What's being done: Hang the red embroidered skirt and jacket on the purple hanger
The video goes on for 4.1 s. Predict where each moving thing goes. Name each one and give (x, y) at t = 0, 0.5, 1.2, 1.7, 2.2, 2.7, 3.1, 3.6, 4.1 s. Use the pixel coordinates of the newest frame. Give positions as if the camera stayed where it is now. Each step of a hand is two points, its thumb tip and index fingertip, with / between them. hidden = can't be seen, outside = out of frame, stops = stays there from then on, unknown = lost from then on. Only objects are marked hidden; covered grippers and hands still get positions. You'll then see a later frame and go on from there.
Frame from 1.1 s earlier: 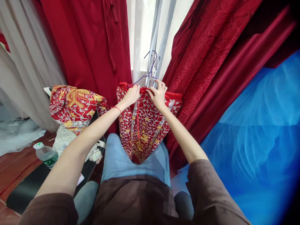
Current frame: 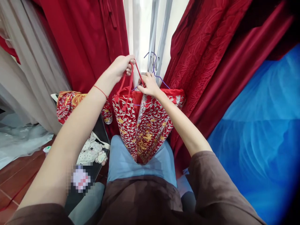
red embroidered skirt: (146, 124) (145, 122) (144, 122) (144, 120) (145, 119) (147, 121) (151, 118) stops
right hand: (134, 85)/(138, 85) (136, 81)/(139, 85) (167, 96)/(169, 90) (175, 90)/(172, 90) (173, 86)/(169, 86) (157, 101)/(158, 93) (134, 119)/(135, 120) (138, 118)/(137, 121) (138, 119)/(138, 122)

